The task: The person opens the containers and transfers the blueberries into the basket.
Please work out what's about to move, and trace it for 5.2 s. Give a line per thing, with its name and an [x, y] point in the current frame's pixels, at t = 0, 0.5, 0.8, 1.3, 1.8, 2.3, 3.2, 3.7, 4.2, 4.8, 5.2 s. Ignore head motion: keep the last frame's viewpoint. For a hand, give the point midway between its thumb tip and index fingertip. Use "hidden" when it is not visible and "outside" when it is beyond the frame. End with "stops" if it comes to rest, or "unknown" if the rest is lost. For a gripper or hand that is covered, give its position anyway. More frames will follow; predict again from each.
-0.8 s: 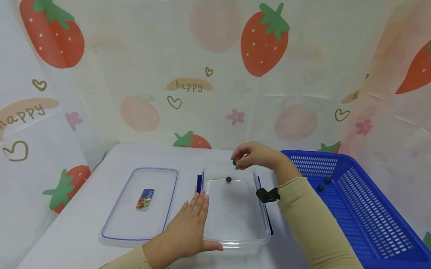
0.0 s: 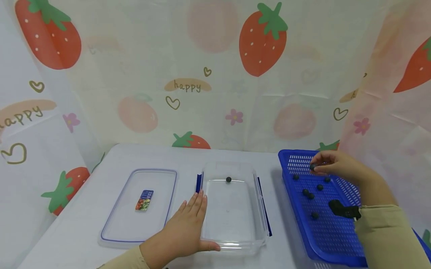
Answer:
dark blueberry: [312, 167] [339, 187] [341, 193] [347, 203] [314, 187] stops
right hand: [302, 165] [327, 183] [330, 189] [333, 197] [333, 196] [332, 185] [301, 152] [261, 150] [235, 153] [224, 163] [226, 167]

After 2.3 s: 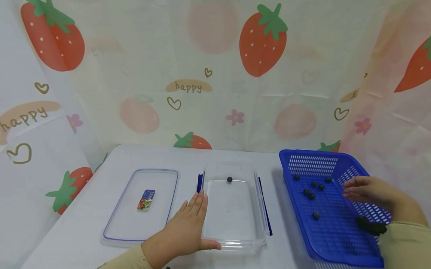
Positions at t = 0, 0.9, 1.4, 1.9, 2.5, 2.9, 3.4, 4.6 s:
right hand: [333, 185] [301, 152] [262, 150] [236, 153] [225, 163] [227, 167] [227, 171] [210, 181]

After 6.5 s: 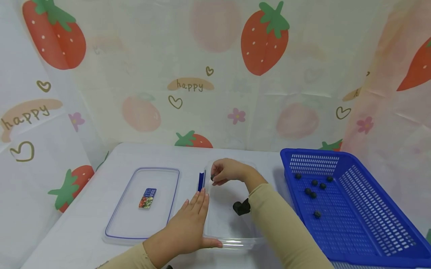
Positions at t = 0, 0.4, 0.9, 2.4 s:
dark blueberry: [212, 178] [227, 164] [259, 152] hidden
right hand: [211, 175] [224, 162] [254, 152] unknown

